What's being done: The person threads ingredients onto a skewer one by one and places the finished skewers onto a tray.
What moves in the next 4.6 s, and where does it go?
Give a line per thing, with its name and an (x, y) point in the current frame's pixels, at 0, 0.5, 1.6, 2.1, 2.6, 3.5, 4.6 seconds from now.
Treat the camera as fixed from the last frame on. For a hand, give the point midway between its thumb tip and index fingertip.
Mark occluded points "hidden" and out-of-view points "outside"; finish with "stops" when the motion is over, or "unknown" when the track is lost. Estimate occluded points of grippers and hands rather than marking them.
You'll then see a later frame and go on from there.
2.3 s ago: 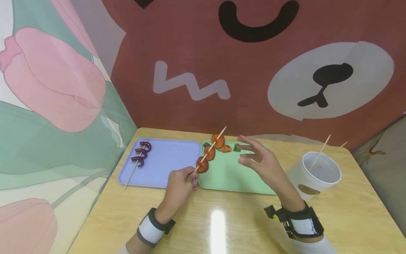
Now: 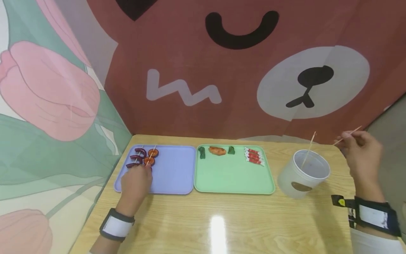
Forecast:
wooden skewer: (343, 139) (342, 137) (208, 153) (208, 156) (204, 156) (206, 166) (212, 165)
green pepper piece: (231, 150) (231, 150) (231, 150) (230, 150) (233, 143) (220, 143) (201, 177)
left hand: (149, 171) (194, 170) (204, 182) (201, 184) (199, 184) (195, 191) (198, 184)
right hand: (346, 134) (360, 126) (233, 152) (233, 151) (234, 143) (222, 145) (201, 177)

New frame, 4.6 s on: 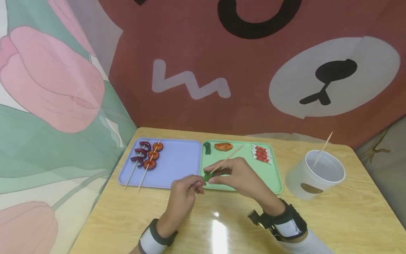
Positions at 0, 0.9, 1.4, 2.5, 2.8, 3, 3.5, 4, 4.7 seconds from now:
wooden skewer: (220, 165) (202, 162) (189, 167) (209, 163) (209, 163) (209, 162) (210, 161) (211, 161) (212, 149)
green pepper piece: (207, 176) (190, 180) (178, 184) (196, 183) (196, 183) (195, 182) (196, 181) (200, 179) (202, 168)
orange chicken wing: (223, 147) (218, 147) (219, 146) (230, 131) (230, 129) (229, 129) (232, 128) (231, 129) (210, 150)
left hand: (204, 183) (189, 187) (177, 191) (195, 191) (195, 191) (194, 191) (195, 191) (200, 187) (202, 176)
right hand: (207, 177) (218, 151) (221, 148) (232, 126) (232, 123) (232, 123) (234, 122) (230, 128) (210, 143)

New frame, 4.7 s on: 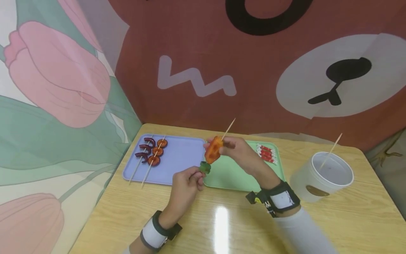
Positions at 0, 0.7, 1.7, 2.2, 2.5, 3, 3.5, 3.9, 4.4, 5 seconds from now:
wooden skewer: (215, 149) (195, 151) (200, 157) (204, 162) (203, 162) (202, 163) (203, 163) (206, 162) (206, 160) (176, 155)
green pepper piece: (205, 168) (186, 171) (191, 175) (195, 181) (194, 181) (193, 182) (195, 183) (199, 184) (200, 182) (172, 170)
orange chicken wing: (214, 150) (193, 153) (199, 158) (203, 164) (202, 164) (201, 165) (202, 165) (206, 165) (205, 162) (176, 153)
green pepper piece: (210, 146) (210, 146) (217, 140) (219, 136) (219, 135) (217, 133) (217, 132) (215, 132) (209, 144) (181, 138)
left hand: (205, 176) (187, 180) (191, 184) (194, 189) (193, 189) (193, 190) (195, 191) (202, 195) (204, 194) (174, 179)
right hand: (214, 143) (210, 147) (216, 142) (221, 131) (222, 130) (221, 129) (221, 129) (218, 130) (210, 142) (234, 142)

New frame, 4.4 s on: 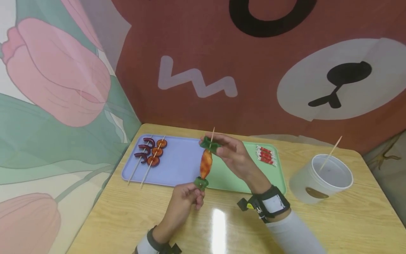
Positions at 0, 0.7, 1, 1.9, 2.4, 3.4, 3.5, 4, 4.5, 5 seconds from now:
wooden skewer: (207, 161) (176, 156) (168, 159) (166, 161) (166, 162) (163, 168) stops
green pepper piece: (201, 183) (171, 170) (163, 169) stops
orange chicken wing: (206, 164) (176, 154) (168, 156) stops
green pepper piece: (210, 145) (181, 138) (174, 145) stops
wooden skewer: (329, 157) (329, 157) (329, 157) (329, 157) (329, 158) (274, 156) (263, 157) (236, 154) (232, 154) (232, 155)
left hand: (204, 195) (174, 180) (164, 178) (158, 177) (170, 172) (240, 180) (244, 182) (229, 184) (224, 185) (224, 186)
right hand: (212, 143) (235, 143) (281, 153) (341, 163) (337, 145) (288, 137) (274, 140) (260, 147) (267, 159) (266, 161)

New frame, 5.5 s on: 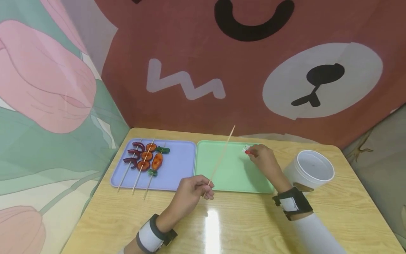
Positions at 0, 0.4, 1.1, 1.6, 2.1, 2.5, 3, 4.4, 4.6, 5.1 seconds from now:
wooden skewer: (220, 158) (219, 170) (220, 176) (220, 177) (216, 163) (218, 166) (214, 170) (224, 174) stops
red and white crab stick: (249, 152) (245, 134) (239, 139) (234, 143) (215, 161) (218, 165) (213, 170) (220, 177) stops
red and white crab stick: (255, 155) (255, 155) (255, 155) (255, 155) (255, 155) (255, 155) (254, 154) (244, 141) stops
left hand: (214, 188) (212, 196) (214, 198) (217, 199) (213, 187) (215, 190) (209, 193) (214, 202) stops
right hand: (251, 154) (247, 137) (242, 141) (236, 146) (216, 166) (220, 168) (259, 156) (244, 142) stops

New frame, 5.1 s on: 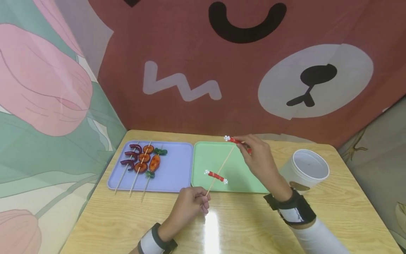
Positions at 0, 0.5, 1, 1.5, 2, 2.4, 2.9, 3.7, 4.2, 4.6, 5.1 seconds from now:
wooden skewer: (218, 174) (219, 174) (213, 172) (213, 171) (212, 169) (209, 174) (211, 176) (214, 171) stops
red and white crab stick: (216, 176) (218, 176) (214, 168) (213, 168) (212, 168) (209, 173) stops
red and white crab stick: (237, 141) (234, 144) (218, 156) (216, 162) (214, 163) (212, 167) stops
red and white crab stick: (251, 152) (251, 152) (251, 152) (251, 152) (251, 152) (251, 151) (250, 153) (237, 137) (233, 139) (233, 140) (230, 142)
left hand: (211, 201) (212, 202) (210, 194) (210, 194) (206, 193) (203, 197) stops
right hand: (237, 143) (235, 146) (219, 158) (219, 163) (232, 152) (257, 154) (255, 154) (238, 139) (233, 140) (233, 141) (230, 144)

